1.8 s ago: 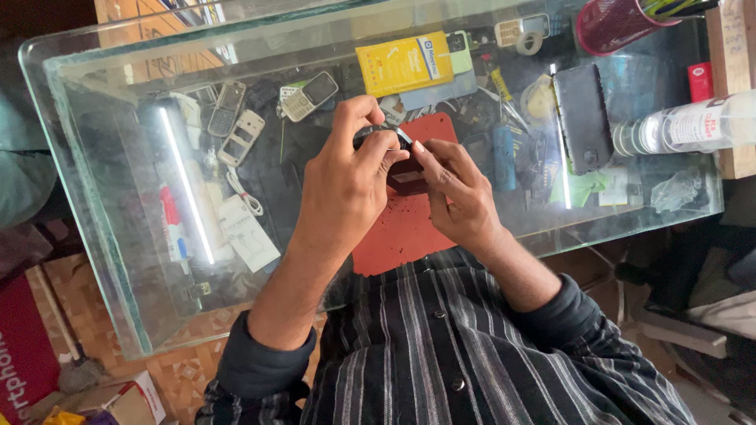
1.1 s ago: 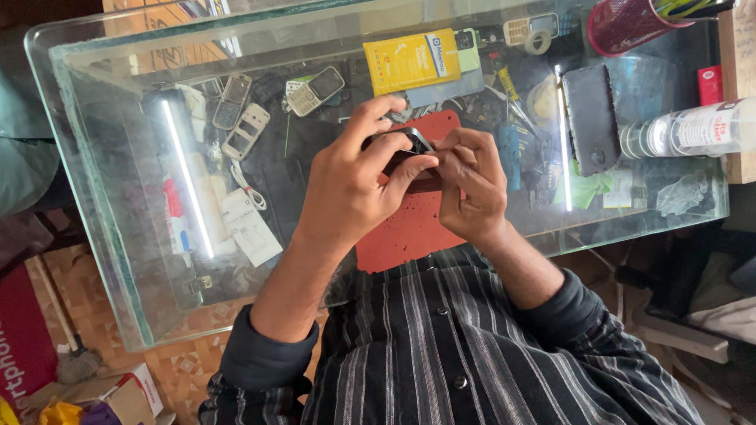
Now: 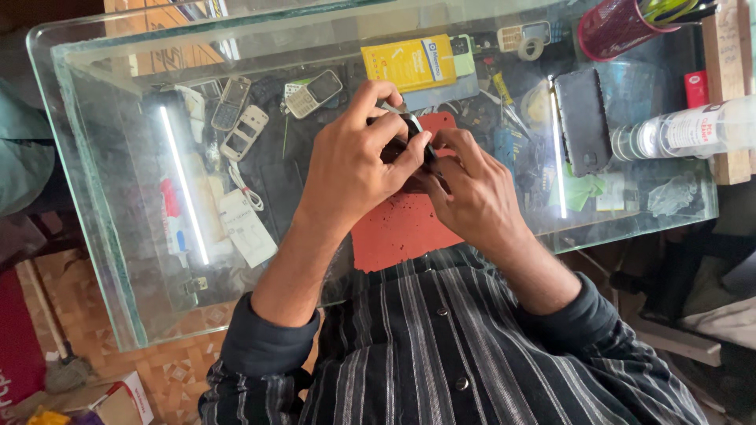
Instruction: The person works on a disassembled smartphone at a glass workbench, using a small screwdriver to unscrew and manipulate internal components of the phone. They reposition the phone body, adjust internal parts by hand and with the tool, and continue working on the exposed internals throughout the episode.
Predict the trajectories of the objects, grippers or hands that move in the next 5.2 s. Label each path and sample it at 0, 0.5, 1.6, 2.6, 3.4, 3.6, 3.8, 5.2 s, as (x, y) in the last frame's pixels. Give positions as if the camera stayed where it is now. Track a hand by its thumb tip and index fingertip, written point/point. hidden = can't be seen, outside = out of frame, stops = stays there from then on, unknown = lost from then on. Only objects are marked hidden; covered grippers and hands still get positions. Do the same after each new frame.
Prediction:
smartphone body with exposed battery: (416, 138) (408, 139) (396, 154) (408, 160) (397, 150) (392, 151) (389, 157) (427, 170)
dark phone back cover: (410, 177) (408, 170) (394, 173) (403, 174) (395, 173) (392, 173) (389, 176) (423, 184)
left hand: (427, 138)/(400, 144) (404, 134)/(388, 138) (371, 138)/(357, 144) (385, 157)/(373, 158) (352, 141)/(351, 145) (346, 140)/(350, 145) (341, 142)/(347, 147) (437, 178)/(410, 170)
right hand: (424, 177)/(433, 164) (416, 196)/(429, 174) (412, 204)/(434, 191) (447, 185)/(468, 182) (446, 181)/(447, 167) (442, 185)/(443, 162) (443, 190)/(440, 160) (444, 168)/(434, 161)

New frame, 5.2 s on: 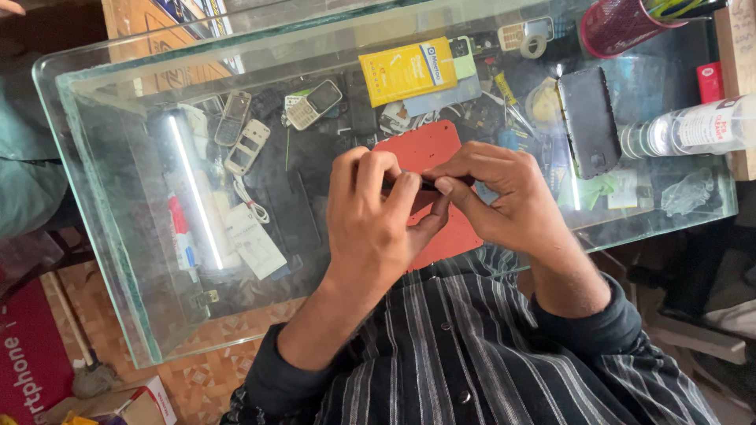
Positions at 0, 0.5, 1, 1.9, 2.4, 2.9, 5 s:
smartphone body with exposed battery: (428, 183) (427, 184) (448, 198) (480, 169) (498, 148) (513, 123) (412, 193)
dark phone back cover: (424, 197) (420, 205) (442, 206) (446, 207) (424, 195) (342, 191) (292, 173)
left hand: (439, 191)/(411, 185) (449, 196)/(429, 203) (445, 242)/(430, 210) (437, 210)/(432, 171) (428, 196)/(420, 185) (359, 207)/(337, 201) (323, 192)/(266, 164)
right hand: (445, 180)/(435, 173) (463, 204)/(439, 145) (462, 164)/(448, 183) (498, 149)/(464, 152) (542, 126)/(499, 94) (566, 69)/(541, 66) (681, 10)/outside

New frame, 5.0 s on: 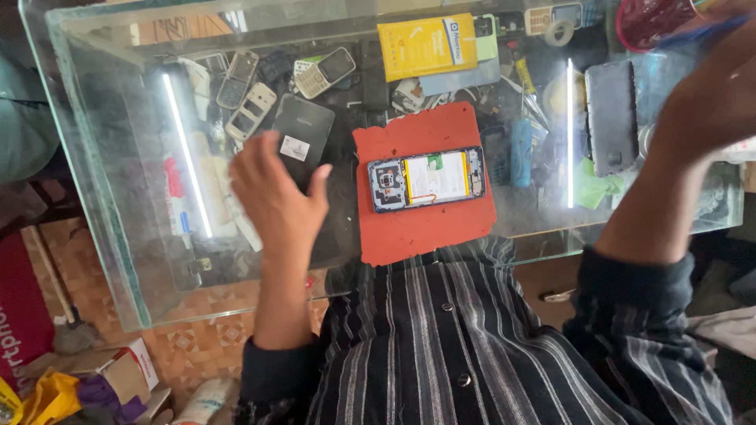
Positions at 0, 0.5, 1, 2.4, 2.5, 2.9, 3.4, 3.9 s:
dark phone back cover: (298, 144) (316, 144) (303, 163) (340, 157) stops
small blue screwdriver: (704, 31) (461, 221) (455, 212) (430, 201) (426, 197) (431, 193) (424, 201) (460, 173)
left hand: (328, 167)/(272, 133) (309, 167)/(312, 136) (351, 185)/(329, 158) (363, 164)/(333, 144) (362, 171)/(344, 151) (405, 209)/(404, 200) (402, 206)/(402, 198) (413, 201)/(412, 197)
right hand: (727, 8)/outside (459, 222)/(484, 219) (448, 217)/(482, 211) (432, 205)/(436, 198) (427, 211)/(434, 200) (419, 201)/(438, 179) (422, 209)/(436, 188) (459, 179)/(489, 150)

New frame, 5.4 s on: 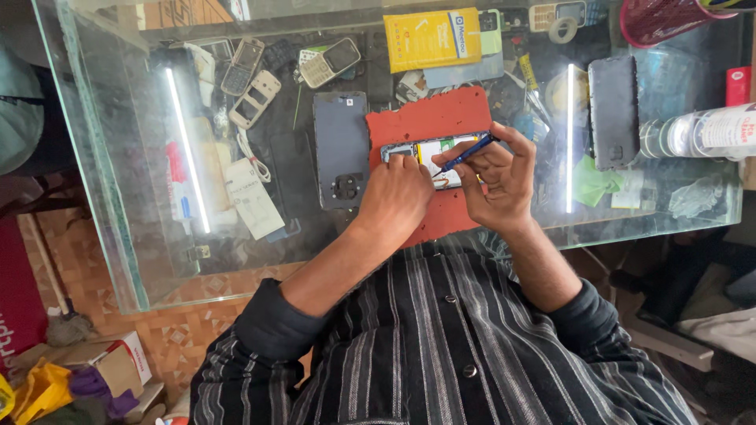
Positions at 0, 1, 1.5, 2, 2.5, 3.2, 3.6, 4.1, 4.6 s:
small blue screwdriver: (464, 155) (441, 159) (421, 167) (419, 169) (423, 165) (425, 158) (444, 149) (446, 136) (423, 147)
left hand: (415, 184)/(412, 178) (348, 169)/(340, 156) (338, 165)/(336, 153) (398, 194)/(391, 173) (412, 201)/(403, 172) (412, 201)/(402, 171) (410, 173)/(407, 165) (378, 171)/(376, 164) (354, 164)/(355, 155)
right hand: (460, 167)/(495, 125) (430, 163)/(460, 149) (418, 172)/(422, 164) (417, 177)/(426, 161) (420, 173)/(428, 155) (417, 172)/(435, 142) (439, 157)/(464, 117) (430, 146)/(473, 110) (413, 156)/(427, 144)

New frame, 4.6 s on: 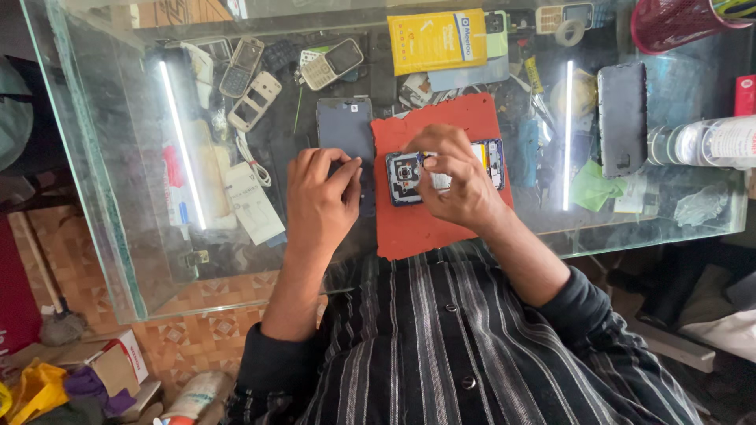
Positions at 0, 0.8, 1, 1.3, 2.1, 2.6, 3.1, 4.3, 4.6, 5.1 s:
small blue screwdriver: (429, 155) (430, 143) (427, 147) (425, 153) (437, 137) (473, 135) (485, 137) (410, 208) (413, 202) (407, 202)
left hand: (357, 170)/(358, 161) (395, 153)/(389, 150) (387, 151)/(383, 152) (382, 150)/(375, 153) (399, 164)/(397, 158) (413, 153)/(413, 150) (413, 146)/(409, 138) (337, 176)/(338, 160) (356, 176)/(356, 170) (364, 167)/(358, 172)
right hand: (418, 163)/(433, 153) (415, 149)/(438, 123) (416, 153)/(440, 126) (419, 164)/(437, 139) (416, 144)/(440, 105) (462, 144)/(501, 99) (475, 148)/(517, 104) (415, 219)/(415, 216) (417, 212)/(416, 206) (418, 212)/(416, 206)

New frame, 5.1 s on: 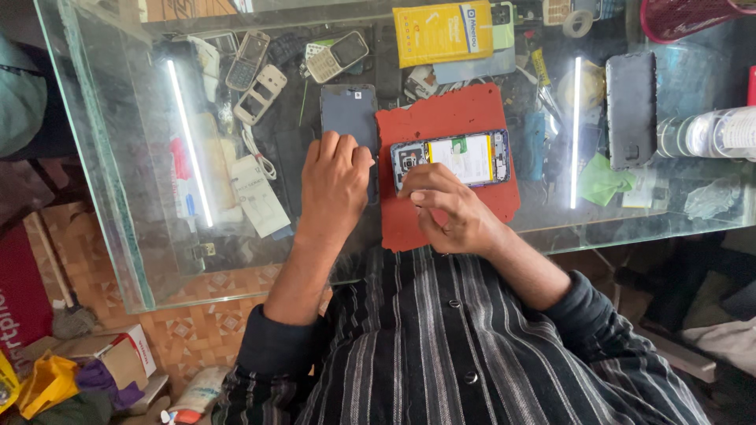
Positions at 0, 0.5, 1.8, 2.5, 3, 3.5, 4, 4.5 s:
small blue screwdriver: (411, 194) (419, 187) (441, 172) (465, 158) (421, 164) (415, 158) (404, 163) (409, 150)
left hand: (369, 159)/(362, 164) (365, 160)/(358, 159) (401, 196)/(399, 192) (412, 200)/(406, 186) (345, 157)/(337, 141) (354, 152)/(348, 139) (355, 149)/(350, 138) (347, 156)/(352, 143)
right hand: (423, 204)/(420, 197) (414, 196)/(421, 173) (438, 185)/(458, 151) (458, 170)/(492, 130) (415, 171)/(438, 148) (412, 167)/(432, 151) (402, 175)/(413, 162) (396, 162)/(409, 139)

